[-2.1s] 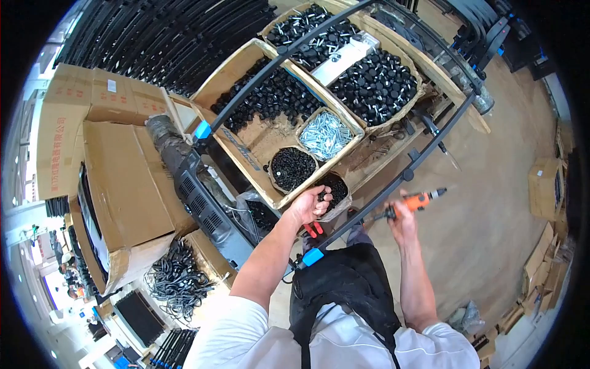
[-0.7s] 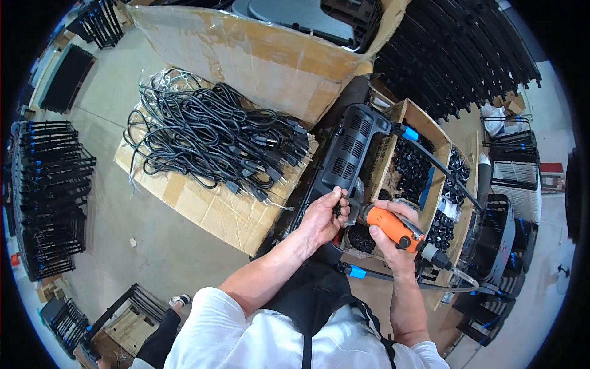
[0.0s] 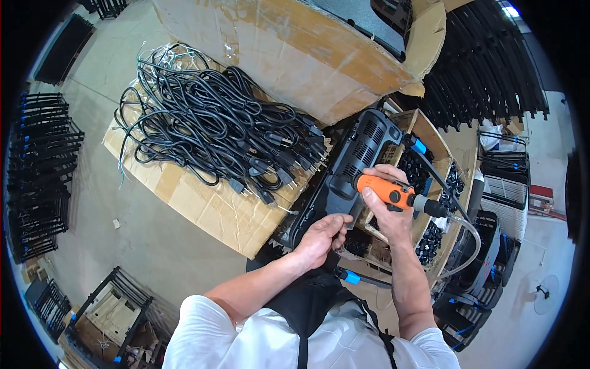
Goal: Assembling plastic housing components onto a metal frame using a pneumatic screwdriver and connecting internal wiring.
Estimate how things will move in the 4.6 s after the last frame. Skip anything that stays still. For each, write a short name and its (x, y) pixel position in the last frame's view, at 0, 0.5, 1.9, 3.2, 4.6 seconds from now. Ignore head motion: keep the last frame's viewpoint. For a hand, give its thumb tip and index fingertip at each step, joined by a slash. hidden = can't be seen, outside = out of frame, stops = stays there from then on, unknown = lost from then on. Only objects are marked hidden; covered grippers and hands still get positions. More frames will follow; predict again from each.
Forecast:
orange pneumatic screwdriver: (387, 192) (377, 186) (386, 310) (363, 290) (353, 306)
handful of small black screws: (336, 236) hidden hidden hidden (310, 276)
left hand: (339, 218)/(350, 221) (341, 222)/(349, 224) (318, 282)/(327, 282) (306, 273)/(315, 273) (309, 258)/(317, 262)
right hand: (366, 190)/(379, 168) (358, 186)/(368, 164) (370, 311)/(384, 295) (348, 291)/(354, 275) (335, 304)/(344, 290)

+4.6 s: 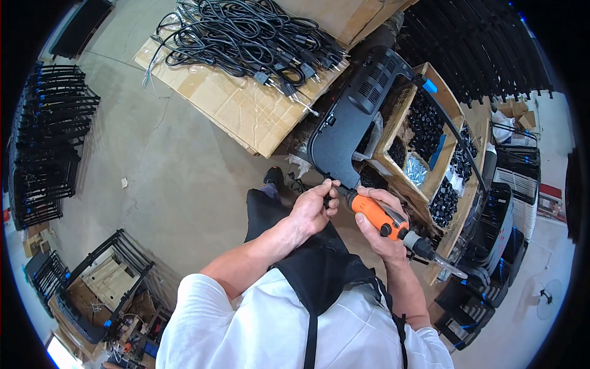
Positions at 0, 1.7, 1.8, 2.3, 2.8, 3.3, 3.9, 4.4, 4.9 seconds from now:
orange pneumatic screwdriver: (380, 217) (388, 173) (388, 172) (392, 168) (396, 165) (377, 171) (356, 150) (371, 145) (462, 123)
handful of small black screws: (327, 200) (318, 170) (317, 168) (319, 166) (321, 169) (324, 161) hidden hidden (397, 122)
left hand: (326, 179)/(336, 184) (319, 147)/(332, 154) (318, 147)/(332, 154) (325, 144)/(337, 152) (331, 149)/(342, 156) (325, 140)/(339, 145) (322, 171)/(333, 180) (322, 155)/(334, 159) (398, 102)/(405, 109)
right hand: (359, 217)/(369, 193) (366, 177)/(381, 149) (366, 176)/(380, 148) unknown

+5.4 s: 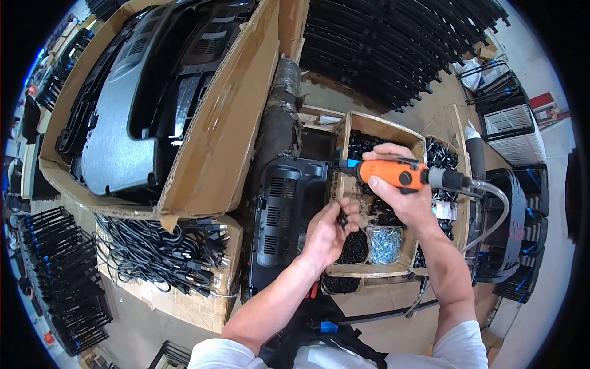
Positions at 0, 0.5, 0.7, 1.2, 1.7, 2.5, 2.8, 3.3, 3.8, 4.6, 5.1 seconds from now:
orange pneumatic screwdriver: (394, 174) (362, 158) (357, 157) (368, 170) (346, 147) (330, 150) (330, 191) (315, 181) (286, 176) (345, 212) outside
handful of small black screws: (342, 220) (332, 229) (329, 218) (320, 193) (318, 182) (300, 206) (293, 215) (295, 204) (290, 197) (302, 281) hidden
left hand: (332, 199)/(346, 202) (332, 207)/(341, 208) (331, 199)/(339, 201) (308, 174)/(319, 172) (305, 169)/(318, 167) (305, 206)/(317, 201) (277, 195)/(292, 193) (279, 185)/(289, 182) (273, 183)/(280, 176) (297, 268)/(309, 265) (343, 269)/(346, 271)
right hand: (371, 182)/(377, 150) (342, 168)/(343, 144) (338, 169)/(338, 150) (349, 182)/(351, 149) (324, 161)/(326, 129) (312, 165)/(312, 136) (313, 207)/(312, 168) (297, 199)/(297, 161) (270, 191)/(270, 161) (318, 228)/(328, 187) outside/(434, 359)

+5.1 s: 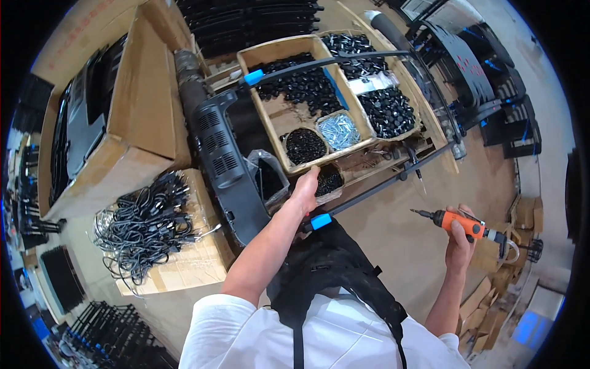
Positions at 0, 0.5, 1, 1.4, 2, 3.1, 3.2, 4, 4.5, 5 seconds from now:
orange pneumatic screwdriver: (460, 224) (378, 180) (362, 169) stops
metal frame with vented plastic housing: (226, 166) (238, 170) (243, 171) (231, 164) (148, 298) (171, 295) (183, 294) stops
bare black metal frame with blue clips: hidden hidden hidden hidden hidden hidden hidden (488, 116) (500, 162) (488, 185)
left hand: (314, 169)/(322, 173) (341, 197)/(326, 212) (342, 191)/(331, 198) (343, 204)/(335, 204) (283, 283)/(278, 276) (174, 285)/(169, 286) (193, 285)/(191, 286) (322, 218)/(316, 215) (474, 165)/(469, 166) (490, 209)/(483, 212)
right hand: (455, 223)/(461, 206) (378, 178)/(375, 178) (385, 168)/(379, 172) (306, 53)/(312, 53) (389, 125)/(393, 100) (270, 261)/(269, 254) (284, 259)/(283, 254) (467, 115)/(467, 120) (479, 184)/(477, 186) (440, 213)/(426, 207)

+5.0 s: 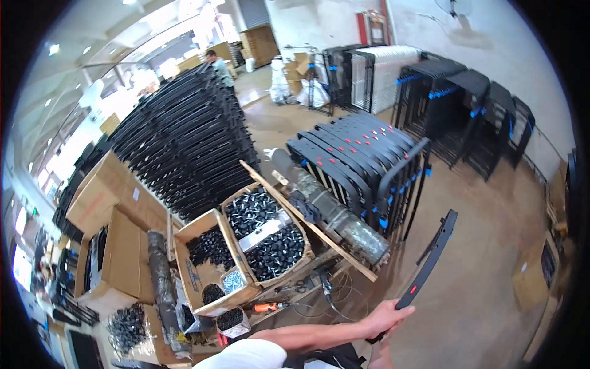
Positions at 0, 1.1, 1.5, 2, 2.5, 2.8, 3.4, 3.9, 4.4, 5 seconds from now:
bare black metal frame with blue clips: (425, 266) (231, 220) (239, 228) (237, 232) (242, 226) (233, 231) stops
black pneumatic drill: (325, 282) (325, 282) (325, 282) (339, 269) (342, 291) (375, 259) (373, 233) (366, 235) (373, 237) (284, 236)
left hand: (412, 307)/(403, 315) (174, 329)/(175, 330) (171, 332)/(167, 333) (165, 333)/(163, 334) (159, 318)/(153, 316) (285, 244)/(289, 238) (376, 220)/(381, 226) (373, 225)/(379, 227) (385, 223)/(388, 224) (286, 224)/(287, 228)
right hand: (396, 318)/(379, 317) (345, 247)/(346, 251) (340, 278)/(341, 277) (328, 280)/(335, 272) (345, 299)/(353, 294) (374, 274)/(382, 280) (371, 243)/(379, 248) (365, 246)/(376, 252) (379, 248)/(378, 248) (296, 248)/(290, 227)

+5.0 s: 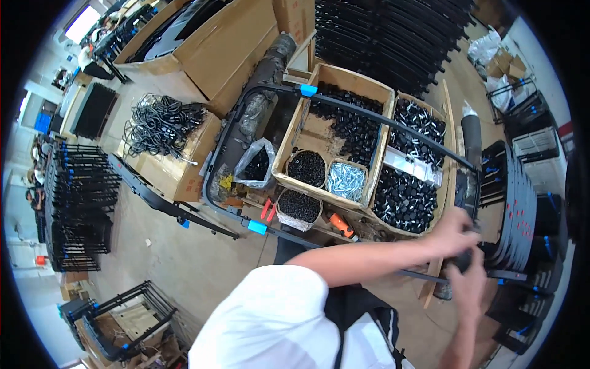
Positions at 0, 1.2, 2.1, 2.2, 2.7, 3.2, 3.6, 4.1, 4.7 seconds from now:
black pneumatic drill: (464, 251) (292, 141) (293, 137) (293, 136) (292, 133) (291, 135) (290, 143) (301, 140) (304, 139)
left hand: (470, 237)/(459, 230) (298, 125)/(288, 133) (297, 128)/(283, 134) (297, 127)/(283, 132) (296, 126)/(283, 130) (296, 128)/(282, 131) (297, 136)/(283, 140) (307, 133)/(292, 135) (309, 133)/(293, 132)
right hand: (453, 265)/(468, 242) (293, 161)/(301, 145) (293, 157)/(305, 131) (293, 156)/(305, 129) (294, 154)/(297, 137) (291, 158)/(296, 140) (292, 167)/(300, 151) (303, 164)/(313, 146) (303, 161)/(315, 139)

